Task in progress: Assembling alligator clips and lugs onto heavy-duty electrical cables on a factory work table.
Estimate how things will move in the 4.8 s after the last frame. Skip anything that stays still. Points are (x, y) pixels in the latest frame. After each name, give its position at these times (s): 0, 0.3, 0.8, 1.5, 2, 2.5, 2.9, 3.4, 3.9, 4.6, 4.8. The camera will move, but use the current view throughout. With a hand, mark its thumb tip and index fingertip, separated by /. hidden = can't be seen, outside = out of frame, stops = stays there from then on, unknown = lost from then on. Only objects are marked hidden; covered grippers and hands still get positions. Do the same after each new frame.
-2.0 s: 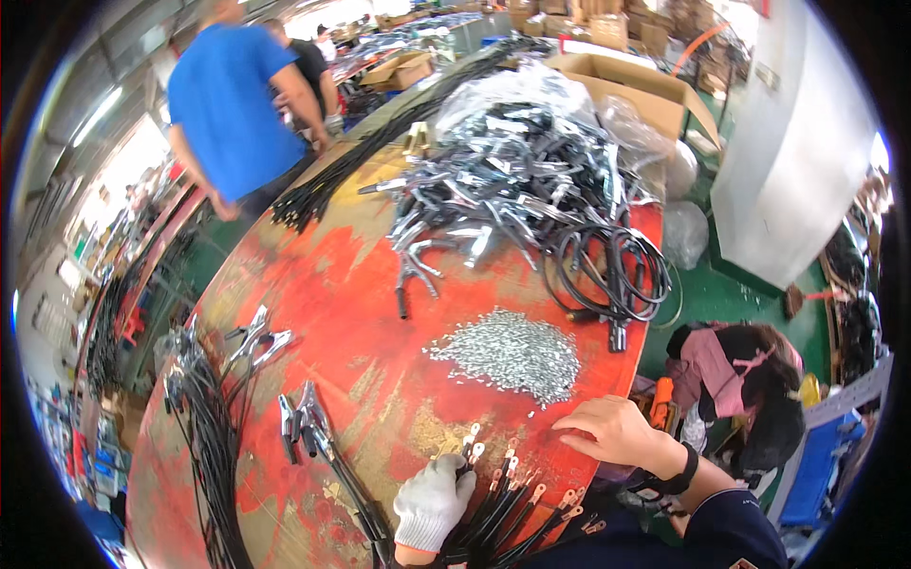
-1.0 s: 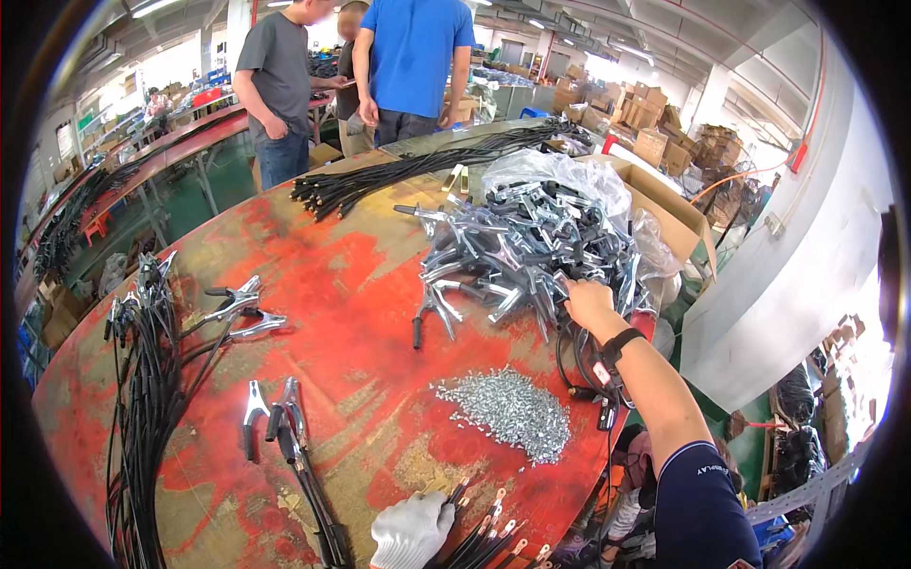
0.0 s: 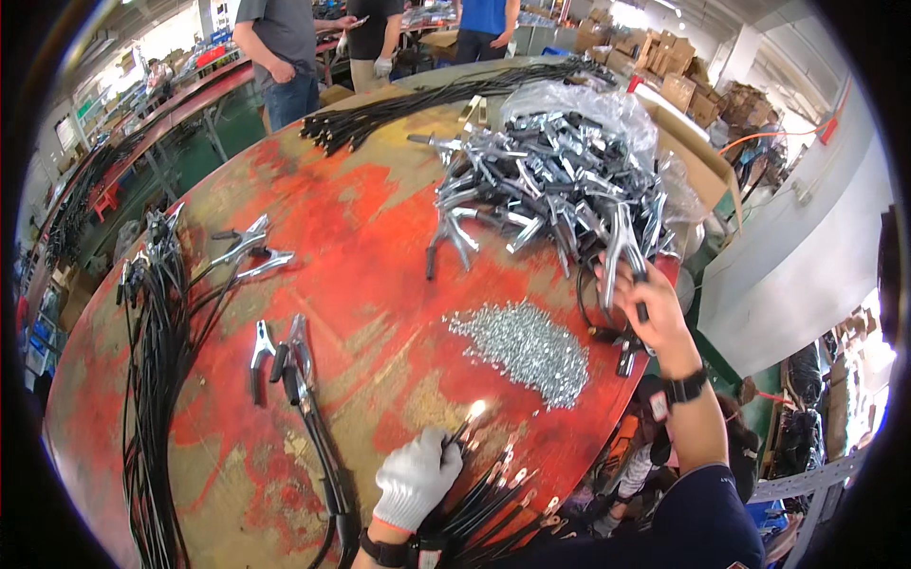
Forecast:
silver alligator clamp with black grips: (621, 256) (647, 388) (596, 428) (581, 449) (580, 447) (506, 419) (555, 433) (562, 437) (465, 398) (501, 394) (475, 394)
black cable with copper lug: (460, 432) (471, 447) (501, 466) (502, 468) (514, 465) (472, 470) (505, 454) (512, 458) (454, 462) hidden hidden
left hand: (452, 452)/(441, 442) (472, 454)/(474, 447) (504, 466)/(504, 462) (515, 470)/(505, 443) (521, 467)/(523, 450) (483, 444)/(491, 440) (513, 454)/(511, 446) (517, 460)/(509, 436) (460, 438)/(470, 423) (487, 430)/(487, 416) (475, 448)/(464, 419)
right hand: (629, 294)/(615, 252) (652, 417)/(635, 369) (618, 416)/(602, 395) (592, 456)/(594, 414) (602, 446)/(589, 407) (534, 416)/(533, 414) (529, 432)/(527, 416) (538, 436)/(519, 430) (569, 413)/(572, 407) (561, 412)/(567, 408) (534, 415)/(538, 408)

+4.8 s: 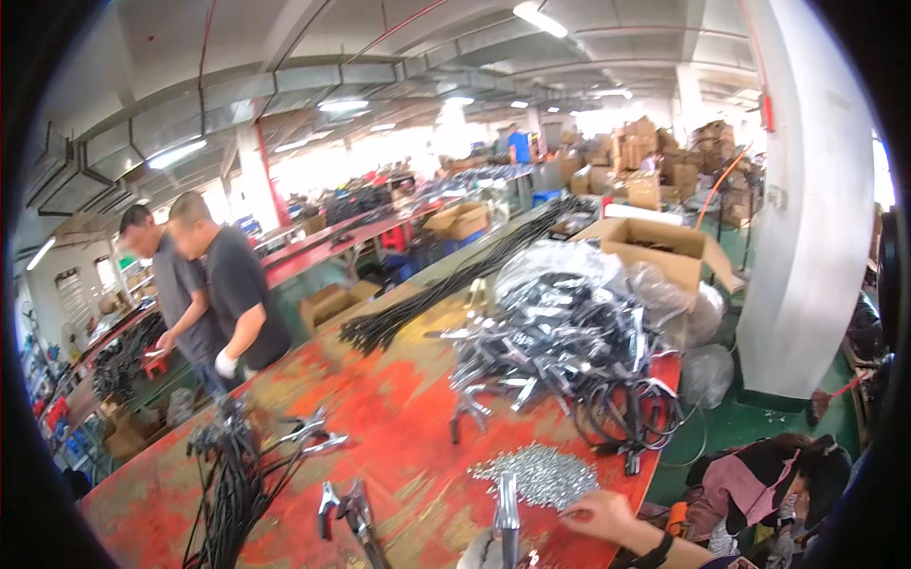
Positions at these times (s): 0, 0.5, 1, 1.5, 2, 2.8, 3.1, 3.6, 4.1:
silver alligator clamp with black grips: (507, 512) (523, 507) (536, 503) (527, 499) (528, 505) (499, 510) stops
left hand: (512, 553)/(500, 532) (508, 540)/(513, 528) (521, 538)/(517, 524) (516, 536)/(515, 523) (517, 539)/(517, 524) (503, 538)/(503, 532) stops
right hand: (564, 522)/(567, 515) (519, 540)/(513, 526) (520, 533)/(525, 523) (518, 533)/(519, 524) (518, 534)/(518, 525) (508, 542)/(507, 526) stops

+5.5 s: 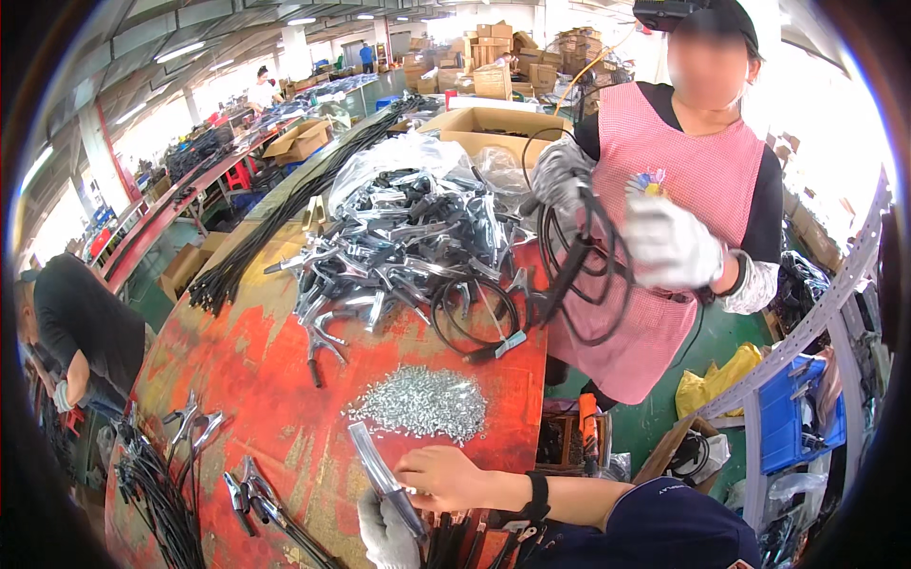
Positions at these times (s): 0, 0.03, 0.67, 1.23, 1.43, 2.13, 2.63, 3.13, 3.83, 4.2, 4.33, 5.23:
silver alligator clamp with black grips: (376, 465) (375, 465) (380, 464) (377, 465) (382, 461) (261, 473) stops
silver alligator clamp with black grips: hidden hidden hidden hidden hidden hidden (407, 237) (392, 227) (456, 401) (485, 453) (481, 462) (460, 460)
black cable with copper lug: hidden hidden hidden hidden hidden (317, 525) (287, 518) stops
left hand: (389, 496)/(394, 487) (389, 496)/(396, 487) (390, 498)/(388, 486) (390, 500)/(386, 486) (382, 497)/(381, 484) (325, 561)/(300, 548) outside/(335, 550) outside/(309, 552) (408, 523)/(396, 514) (395, 517)/(405, 523) (401, 518)/(412, 531) (414, 525)/(399, 503)
right hand: (406, 496)/(401, 482) (406, 495)/(401, 481) (399, 496)/(385, 482) (395, 498)/(385, 484) (407, 492)/(396, 475) (406, 320)/(396, 289) (412, 248)/(411, 220) (409, 228)/(405, 213) (451, 432)/(457, 389) (491, 457)/(467, 438) (489, 461)/(464, 444) (479, 436)/(454, 430)

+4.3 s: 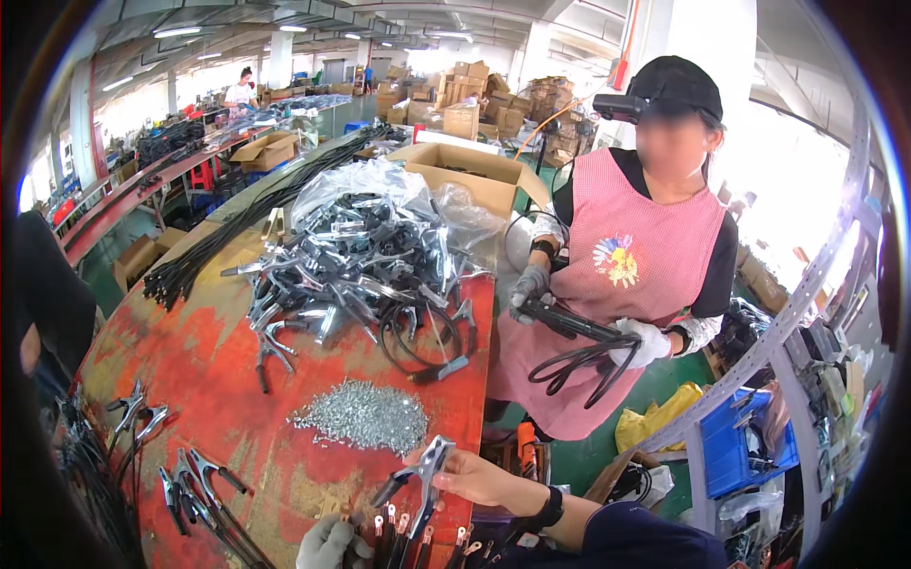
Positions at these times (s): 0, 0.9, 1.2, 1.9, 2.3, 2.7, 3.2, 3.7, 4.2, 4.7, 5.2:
silver alligator clamp with black grips: (424, 472) (404, 470) (404, 496) (415, 497) (402, 495) (345, 496) (393, 486) (402, 490) (352, 494) (346, 489) (353, 478)
black cable with copper lug: (347, 526) (351, 528) (367, 528) (377, 530) (374, 528) (343, 542) (368, 523) (369, 525) (339, 525) (342, 525) (352, 517)
left hand: (345, 526)/(356, 540) (359, 533)/(342, 512) (376, 531)/(361, 509) (383, 533)/(381, 520) (373, 530)/(373, 514) (341, 524)/(350, 517) (370, 526)/(366, 513) (374, 528)/(374, 520) (342, 528)/(337, 512) (343, 519)/(347, 509) (351, 515)/(355, 508)
right hand: (432, 471)/(407, 455) (422, 446)/(398, 441) (410, 488)/(401, 468) (413, 493)/(404, 473) (411, 473)/(395, 450) (393, 446)/(392, 442) (373, 471)/(374, 467) (379, 502)/(371, 506) (412, 490)/(401, 480) (433, 454)/(438, 447) (418, 463)/(419, 456)

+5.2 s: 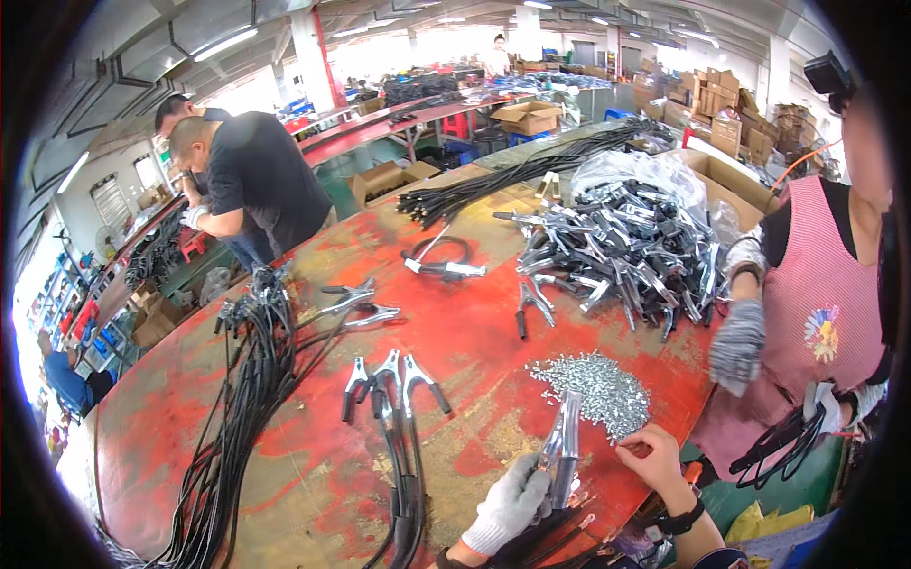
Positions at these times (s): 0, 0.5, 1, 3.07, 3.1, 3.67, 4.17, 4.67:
silver alligator clamp with black grips: (565, 440) (566, 438) (569, 438) (564, 442) (566, 442) (406, 378) (386, 384) (386, 384)
silver alligator clamp with black grips: hidden hidden hidden hidden hidden hidden (702, 292) (694, 259)
black cable with copper lug: (538, 474) (536, 469) (538, 468) (532, 476) (533, 476) (409, 443) (390, 438) hidden
left hand: (542, 472)/(545, 467) (541, 474)/(542, 462) (544, 473)/(543, 461) (538, 476)/(540, 458) (538, 475)/(540, 458) (430, 442)/(412, 417) (412, 473)/(383, 450) (357, 520)/(344, 504)
right hand: (618, 451)/(623, 445) (550, 467)/(550, 455) (549, 466)/(549, 456) (554, 480)/(550, 463) (554, 482)/(551, 465) (615, 417)/(615, 403) (684, 309)/(705, 292) (685, 267)/(692, 269)

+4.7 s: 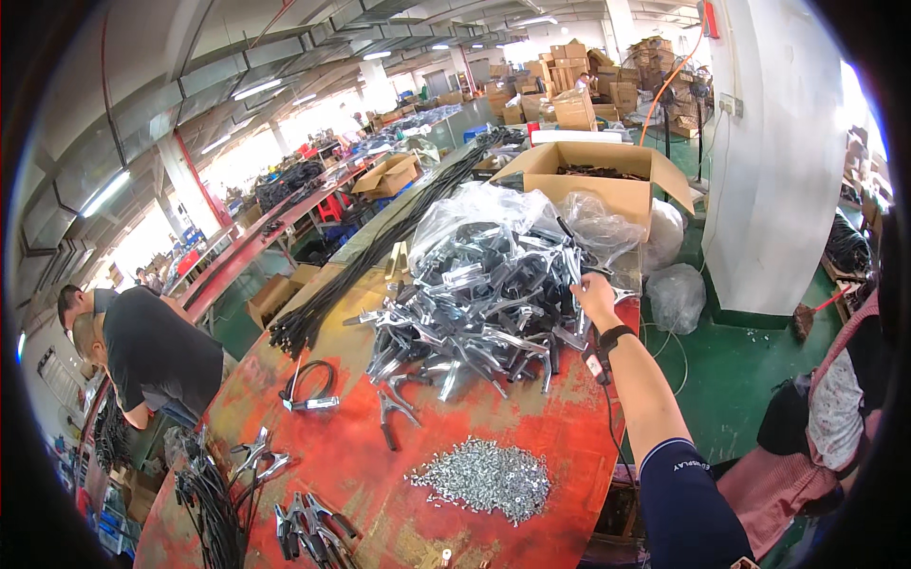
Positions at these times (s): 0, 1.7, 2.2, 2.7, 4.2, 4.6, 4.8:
silver alligator clamp with black grips: (575, 273) hidden hidden hidden (483, 511) (493, 502) (493, 502)

